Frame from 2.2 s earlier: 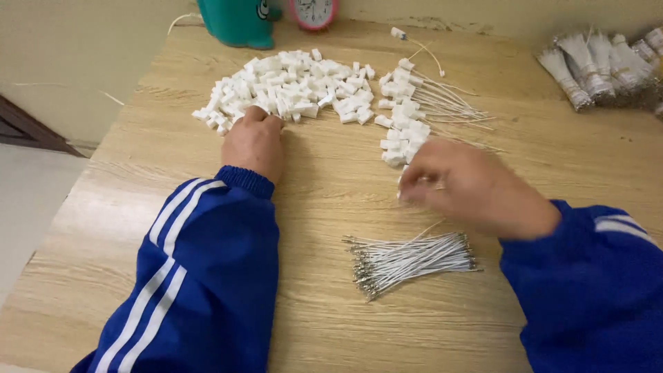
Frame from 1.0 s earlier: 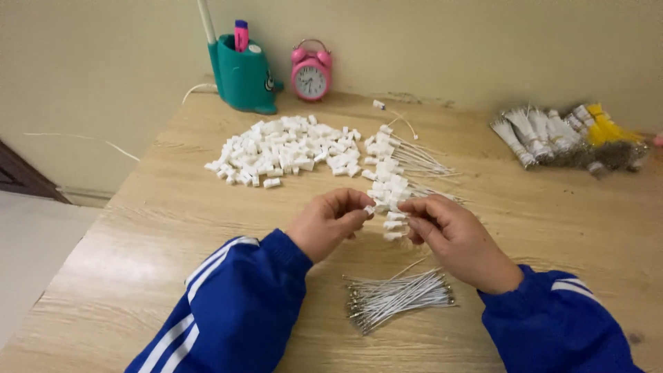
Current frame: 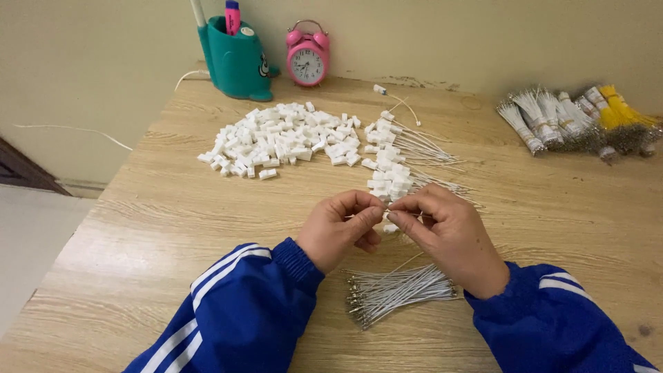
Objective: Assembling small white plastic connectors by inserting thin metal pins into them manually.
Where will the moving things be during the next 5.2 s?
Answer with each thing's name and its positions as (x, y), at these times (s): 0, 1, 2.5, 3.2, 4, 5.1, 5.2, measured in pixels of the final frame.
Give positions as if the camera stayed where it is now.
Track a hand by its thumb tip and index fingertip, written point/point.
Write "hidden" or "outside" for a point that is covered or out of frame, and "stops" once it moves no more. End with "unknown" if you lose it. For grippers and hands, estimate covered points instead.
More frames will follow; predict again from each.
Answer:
small white plastic connector: (371, 205) (379, 213) (386, 224) (403, 193) hidden hidden hidden
thin white wire with metal pin: (402, 211) (423, 210) (416, 221) (435, 197) hidden hidden hidden
left hand: (380, 210)/(381, 209) (375, 220)/(381, 205) (380, 228)/(381, 216) (278, 173)/(276, 170) (290, 178)/(296, 166) (379, 242)/(385, 230) (378, 243)/(385, 231)
right hand: (394, 211)/(391, 209) (413, 212)/(414, 213) (401, 221)/(405, 225) (417, 196)/(417, 193) (379, 281)/(388, 276) (391, 251)/(396, 250) (392, 249)/(397, 251)

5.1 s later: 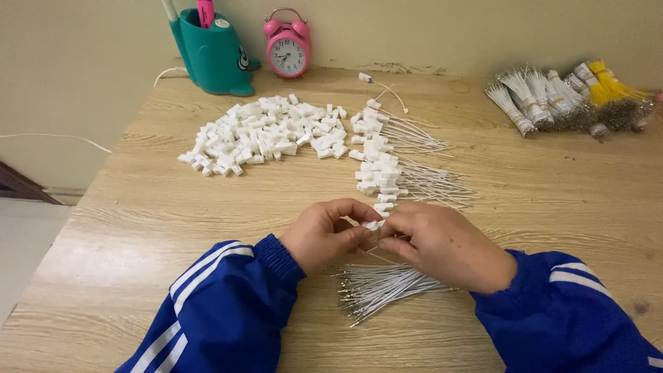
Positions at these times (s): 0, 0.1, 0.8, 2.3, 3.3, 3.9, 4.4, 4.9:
small white plastic connector: (371, 225) (370, 226) (362, 209) (360, 207) (359, 207) (362, 210) (369, 209) (369, 208)
thin white wire with metal pin: (374, 249) (371, 252) (405, 204) (413, 209) (412, 208) (410, 209) (409, 209) (405, 209)
left hand: (368, 234)/(374, 222) (368, 236)/(374, 223) (359, 219)/(363, 204) (354, 211)/(361, 197) (360, 215)/(362, 199) (363, 219)/(361, 203) (362, 210)/(366, 202) (362, 209)/(366, 202)
right hand: (380, 244)/(385, 242) (381, 241)/(387, 243) (392, 204)/(389, 207) (392, 209)/(393, 211) (392, 209)/(394, 211) (390, 208)/(392, 213) (386, 210)/(390, 212) (384, 209)/(385, 211)

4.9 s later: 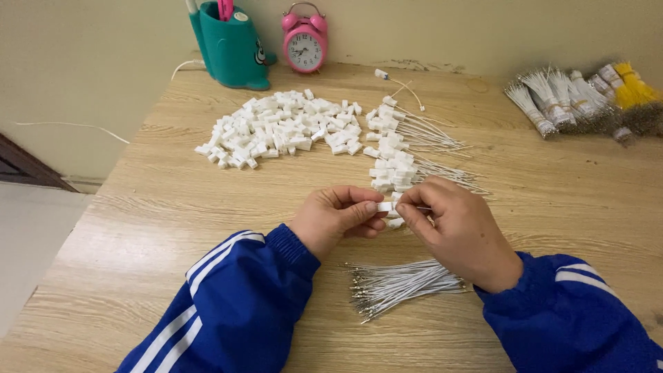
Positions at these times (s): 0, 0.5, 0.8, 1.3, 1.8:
small white plastic connector: (384, 206) (402, 185) (411, 176) (409, 177) hidden
thin white wire with metal pin: (422, 208) (436, 187) (444, 182) (441, 181) hidden
left hand: (377, 207)/(381, 200) (307, 164)/(309, 153) (248, 142)/(205, 119) (298, 161)/(263, 130) (312, 173)/(282, 135)
right hand: (401, 207)/(401, 209) (420, 188)/(422, 189) (426, 180)/(429, 177) (423, 182)/(423, 178) (390, 232)/(393, 163)

